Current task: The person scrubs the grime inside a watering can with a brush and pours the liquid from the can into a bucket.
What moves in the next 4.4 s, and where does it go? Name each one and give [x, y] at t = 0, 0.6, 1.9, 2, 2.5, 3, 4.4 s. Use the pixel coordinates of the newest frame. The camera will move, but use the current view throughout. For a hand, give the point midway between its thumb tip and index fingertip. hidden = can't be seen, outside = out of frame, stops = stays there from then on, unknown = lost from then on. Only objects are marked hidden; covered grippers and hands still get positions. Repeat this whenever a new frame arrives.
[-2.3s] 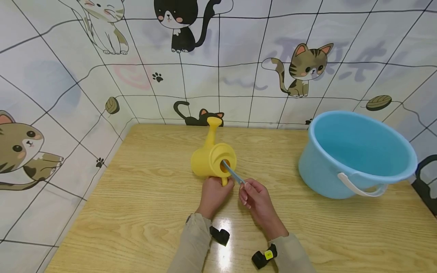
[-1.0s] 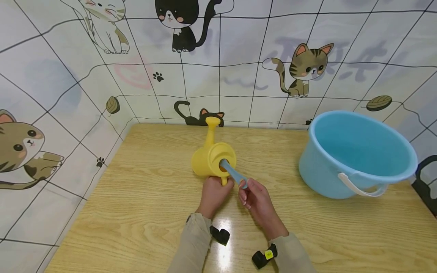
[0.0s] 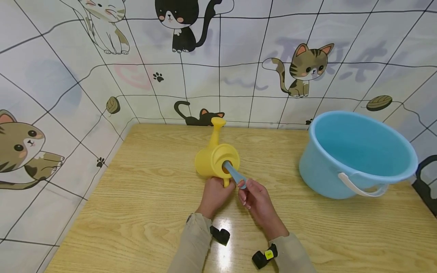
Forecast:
right hand: [247, 186] [248, 186] [248, 187] [247, 187] [248, 187] [248, 187] [256, 187]

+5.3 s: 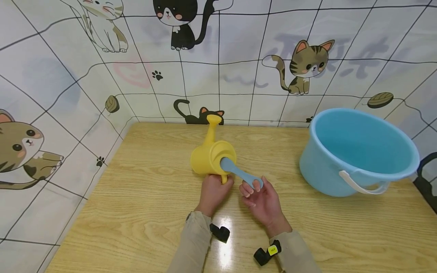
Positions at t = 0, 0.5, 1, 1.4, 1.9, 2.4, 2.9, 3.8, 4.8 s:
yellow watering can: [212, 157] [211, 156] [207, 155] [207, 155] [199, 154] stops
blue scrub brush: [238, 171] [240, 173] [239, 172] [240, 172] [246, 165] [253, 162] [265, 166] [267, 171] [265, 174]
left hand: [229, 182] [227, 181] [225, 180] [224, 180] [218, 177] [216, 175] [214, 174] [209, 174] [207, 174]
right hand: [264, 185] [266, 186] [267, 187] [268, 187] [271, 185] [267, 181] [279, 177] [269, 194] [276, 191]

